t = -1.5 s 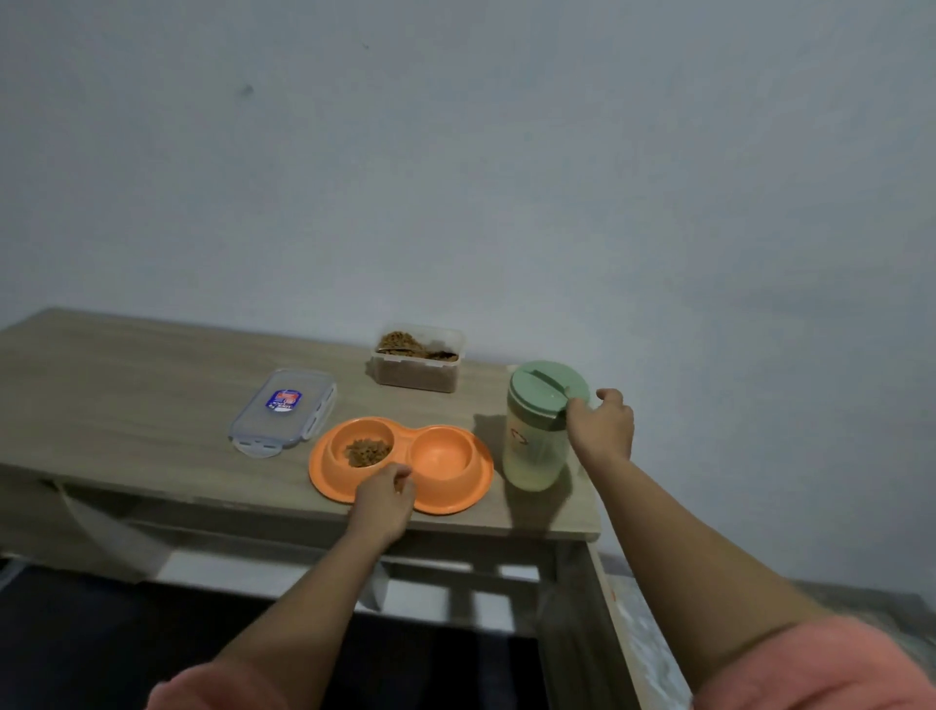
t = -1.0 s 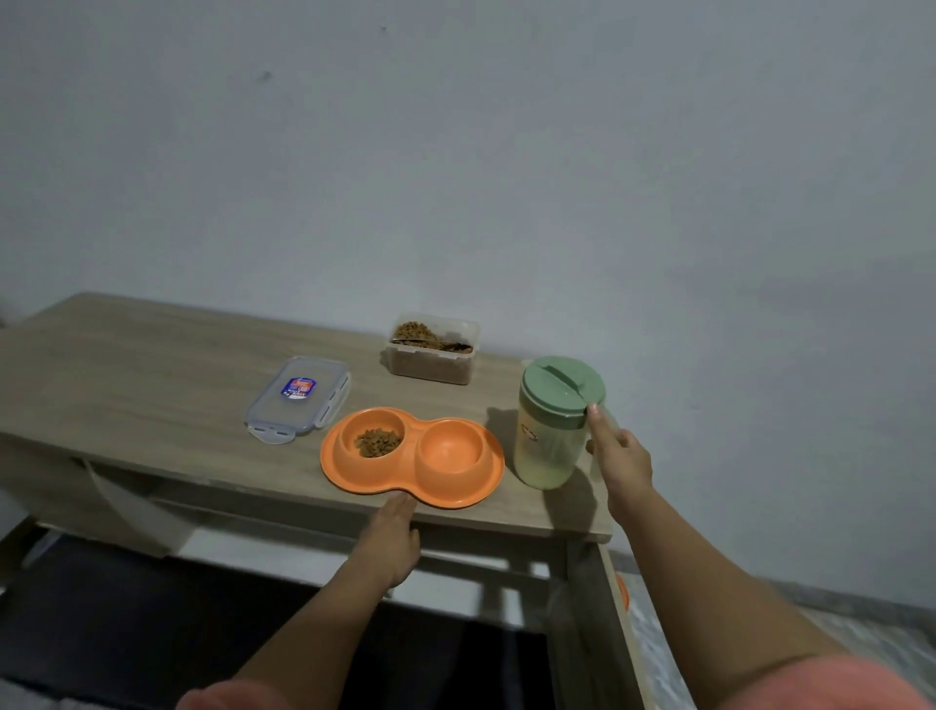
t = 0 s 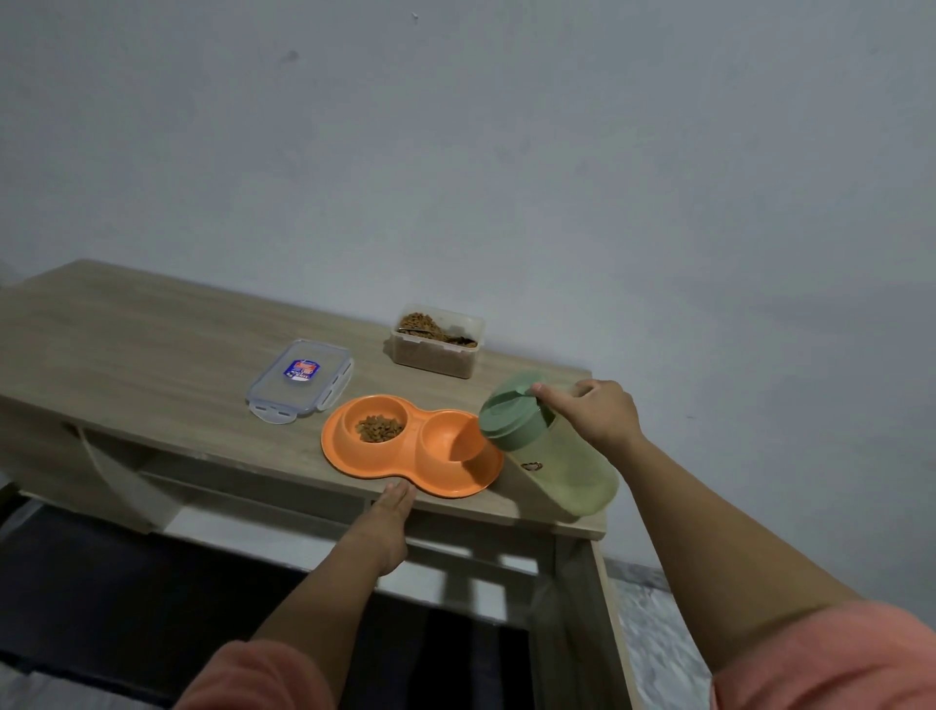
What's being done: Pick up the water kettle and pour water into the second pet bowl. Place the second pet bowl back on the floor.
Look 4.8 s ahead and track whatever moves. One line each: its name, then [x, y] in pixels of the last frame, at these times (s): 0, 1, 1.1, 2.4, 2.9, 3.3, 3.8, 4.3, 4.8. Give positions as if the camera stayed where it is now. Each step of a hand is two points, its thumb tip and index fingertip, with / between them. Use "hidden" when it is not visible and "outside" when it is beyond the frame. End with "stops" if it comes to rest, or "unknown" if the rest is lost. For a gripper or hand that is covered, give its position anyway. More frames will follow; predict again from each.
green-lidded water pitcher: [548, 449] [543, 443] [545, 444] [565, 430] stops
orange double pet bowl: [412, 445] [412, 445] [412, 445] [412, 445] [412, 445] [411, 443] [405, 450] [427, 513] outside
left hand: [388, 526]/[406, 472] [385, 527]/[407, 473] [385, 527]/[408, 473] [391, 532]/[409, 475] [356, 481]/[349, 476] [347, 422]/[324, 441] [352, 419]/[325, 430] [366, 471]/[336, 472] [493, 642]/[452, 615]
right hand: [531, 381]/[574, 405] [504, 386]/[549, 406] [502, 386]/[549, 407] [607, 405]/[603, 445] [542, 471]/[554, 496] [474, 446]/[498, 481] [453, 461]/[477, 488] [487, 542]/[521, 577] outside

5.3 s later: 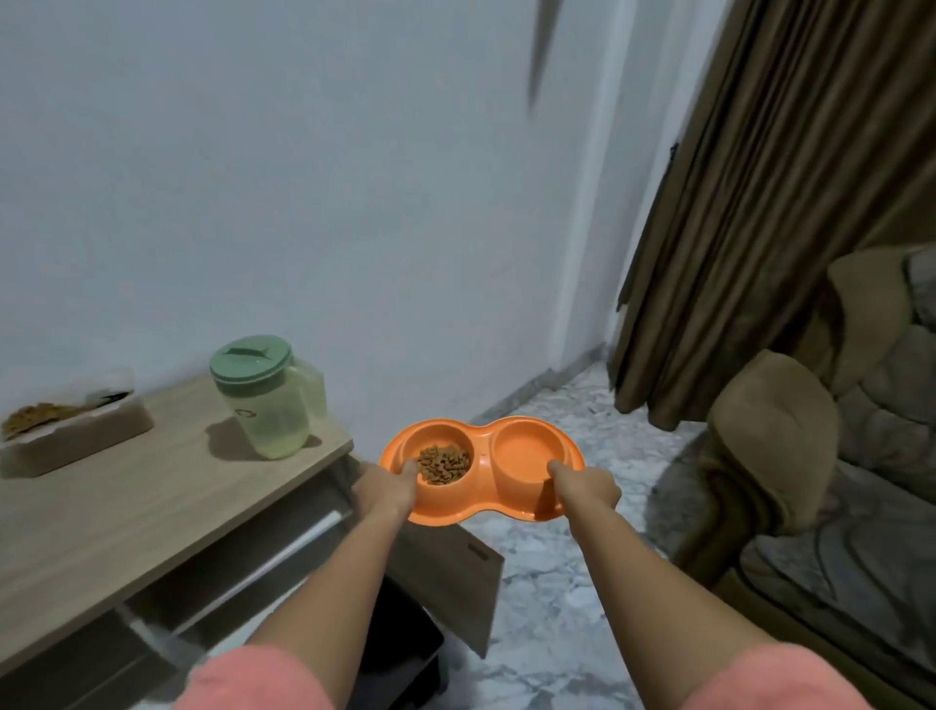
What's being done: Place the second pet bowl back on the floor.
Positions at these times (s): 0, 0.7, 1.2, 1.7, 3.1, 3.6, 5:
orange double pet bowl: [483, 468] [538, 390] [550, 351] [518, 324] [461, 460] [451, 474] [450, 471]
left hand: [411, 456]/[378, 474] [481, 383]/[455, 398] [507, 354]/[490, 372] [482, 326]/[466, 342] [447, 473]/[436, 489] [437, 486]/[429, 500] [429, 394]/[419, 410]
right hand: [548, 462]/[577, 480] [588, 382]/[609, 400] [589, 338]/[602, 349] [552, 313]/[563, 323] [481, 447]/[488, 445] [471, 460]/[475, 461] [475, 377]/[482, 378]

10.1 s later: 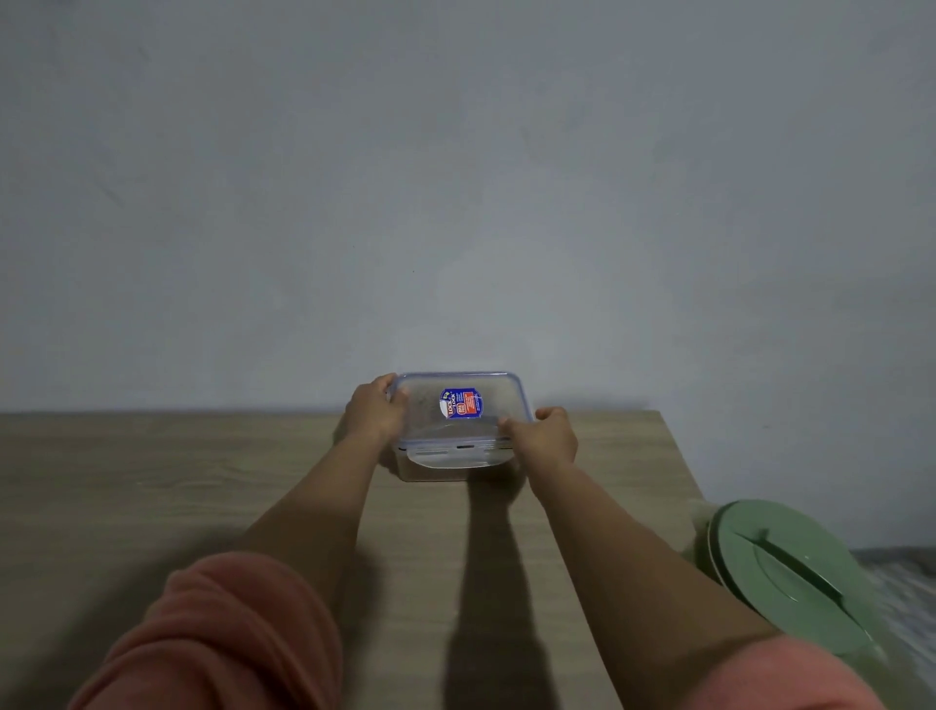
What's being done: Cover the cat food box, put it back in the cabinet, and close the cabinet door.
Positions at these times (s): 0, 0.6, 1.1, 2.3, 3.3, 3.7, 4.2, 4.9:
clear plastic lid with blue label: [461, 410] [461, 416] [462, 413] [461, 415] [486, 682] outside outside [553, 681]
clear box of cat food: [458, 444] [458, 441] [458, 436] [459, 443] outside outside outside outside
left hand: [401, 384]/[391, 375] [397, 395]/[387, 409] [418, 399]/[417, 358] [416, 389]/[403, 417] [345, 674]/[367, 648] outside outside [492, 696]/[484, 665]
right hand: [502, 414]/[534, 412] [501, 421]/[530, 427] [475, 430]/[518, 395] [471, 459]/[517, 398] outside/[615, 662] outside outside outside/[610, 690]

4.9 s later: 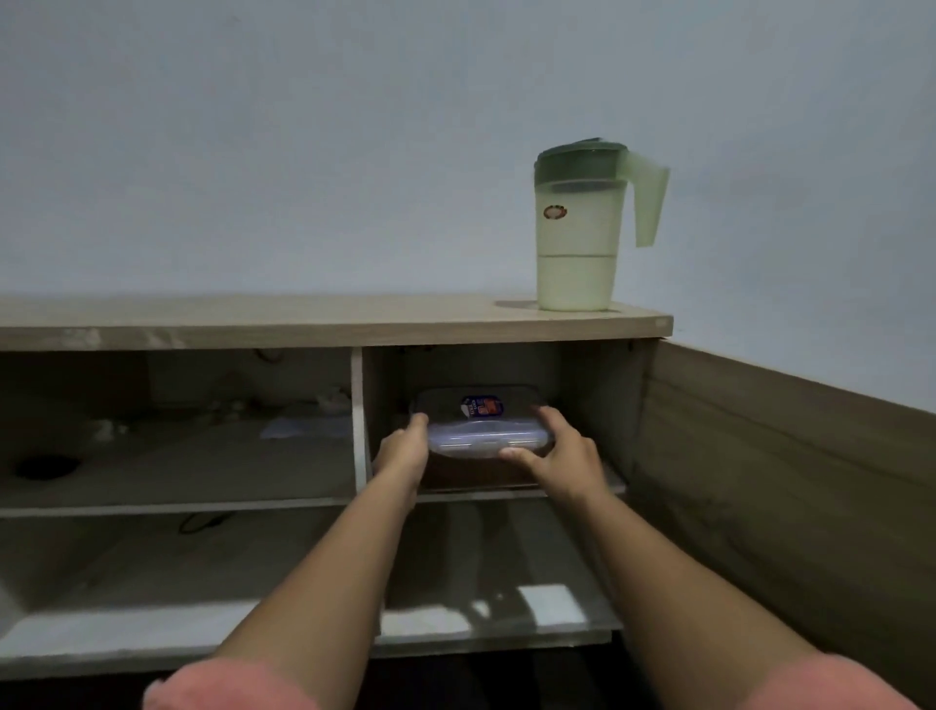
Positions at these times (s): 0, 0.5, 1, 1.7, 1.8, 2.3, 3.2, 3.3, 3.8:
wooden cabinet door: [790, 498] [790, 498] [790, 498] [790, 498] [790, 498] [751, 532] [669, 543] [636, 541] [525, 519]
left hand: [421, 413]/[422, 436] [424, 419]/[434, 446] [417, 414]/[430, 461] [433, 371]/[400, 402] [433, 352]/[405, 348] [443, 359]/[417, 316] [363, 341]/[357, 317] [350, 342]/[359, 313] [309, 337]/[365, 308]
right hand: [499, 449]/[532, 403] [503, 443]/[533, 411] [499, 448]/[540, 408] [585, 379]/[632, 378] [636, 353]/[672, 359] [781, 363]/[772, 343] [704, 377]/[660, 364] [639, 367]/[656, 358] [500, 357]/[503, 400]

